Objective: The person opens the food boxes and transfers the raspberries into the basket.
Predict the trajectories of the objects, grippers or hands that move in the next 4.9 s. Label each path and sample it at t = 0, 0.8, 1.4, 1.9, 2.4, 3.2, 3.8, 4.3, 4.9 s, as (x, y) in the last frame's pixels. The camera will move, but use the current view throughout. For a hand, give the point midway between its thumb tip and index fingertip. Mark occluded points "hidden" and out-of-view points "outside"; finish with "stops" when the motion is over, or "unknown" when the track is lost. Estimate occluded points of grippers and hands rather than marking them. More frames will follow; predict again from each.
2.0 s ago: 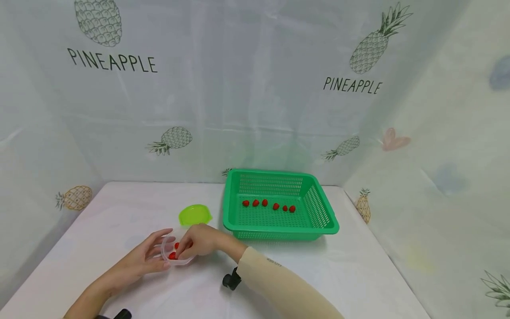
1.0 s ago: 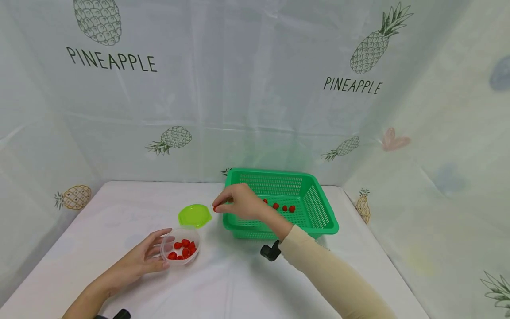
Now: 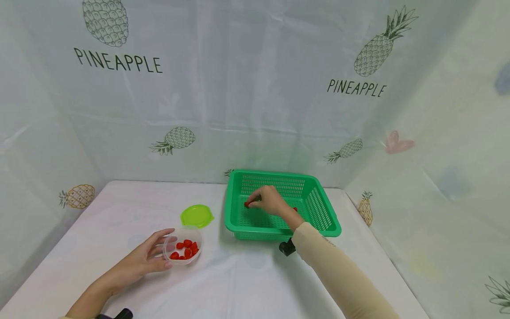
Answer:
small red raspberry: (246, 205) (248, 212) (250, 217) stops
right hand: (248, 207) (247, 218) (246, 212) (241, 201) (217, 210) (184, 236) (177, 250) (174, 257) (170, 259)

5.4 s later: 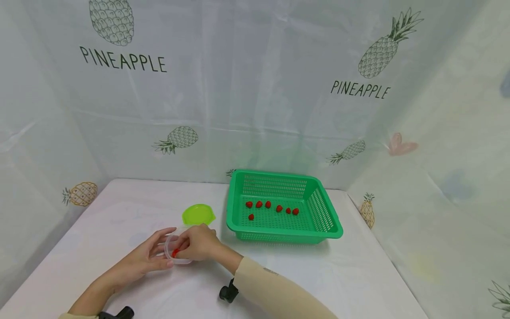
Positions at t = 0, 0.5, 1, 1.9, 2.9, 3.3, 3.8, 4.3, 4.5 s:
red raspberry: (175, 253) (190, 231) (238, 204) (262, 206) (261, 214) stops
right hand: (173, 257) (188, 234) (237, 207) (263, 209) (261, 218) (262, 212) (247, 204) (211, 221) (202, 225)

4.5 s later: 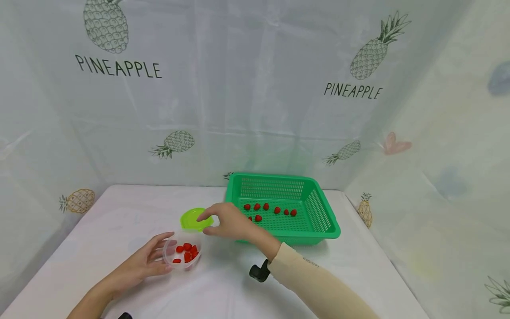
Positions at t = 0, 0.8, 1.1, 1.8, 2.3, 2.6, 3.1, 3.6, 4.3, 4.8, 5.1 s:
red raspberry: (179, 249) (179, 249) (179, 249) (179, 249) (176, 252) (175, 253) (174, 255) (181, 243) (238, 206) (267, 205) (273, 208)
right hand: (199, 228) (182, 245) (182, 249) (177, 253) (175, 256) (175, 258) (172, 257) (178, 244) (239, 208) (269, 207) (275, 211)

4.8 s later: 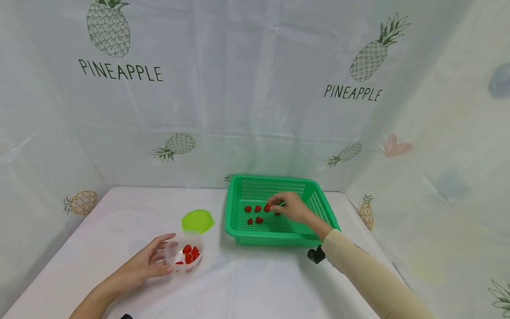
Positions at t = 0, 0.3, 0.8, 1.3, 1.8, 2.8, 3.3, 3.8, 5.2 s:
red raspberry: (268, 206) (274, 210) (273, 212) (271, 215) (270, 220) stops
right hand: (270, 209) (276, 212) (275, 214) (273, 217) (273, 221) (262, 210) (234, 213) (198, 235) (184, 254)

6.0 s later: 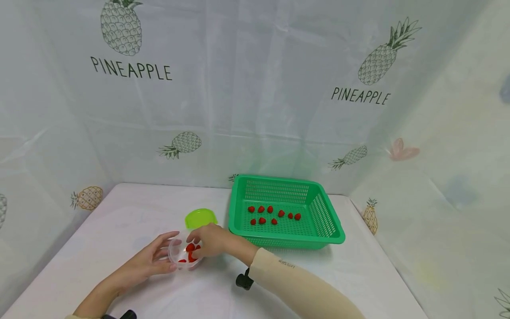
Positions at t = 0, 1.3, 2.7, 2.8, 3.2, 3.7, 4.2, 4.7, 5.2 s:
red raspberry: (190, 248) (190, 247) (183, 249) (183, 249) (192, 238) (229, 211) (268, 207) (284, 211) (286, 216)
right hand: (188, 253) (187, 252) (180, 253) (181, 252) (190, 242) (229, 216) (271, 210) (288, 214) (290, 219)

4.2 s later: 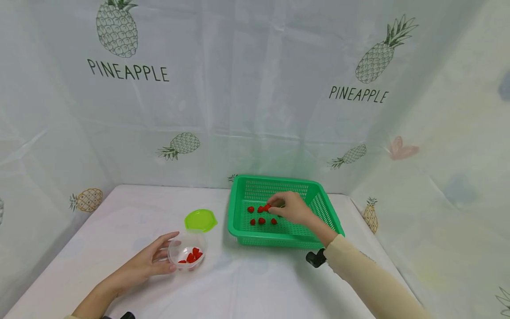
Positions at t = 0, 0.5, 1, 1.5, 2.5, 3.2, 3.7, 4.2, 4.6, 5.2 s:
red raspberry: (267, 207) (283, 211) (286, 215) (283, 218) (283, 222) stops
right hand: (269, 210) (287, 214) (290, 219) (287, 221) (286, 221) (246, 213) (213, 226) (193, 240) (188, 249) (185, 255)

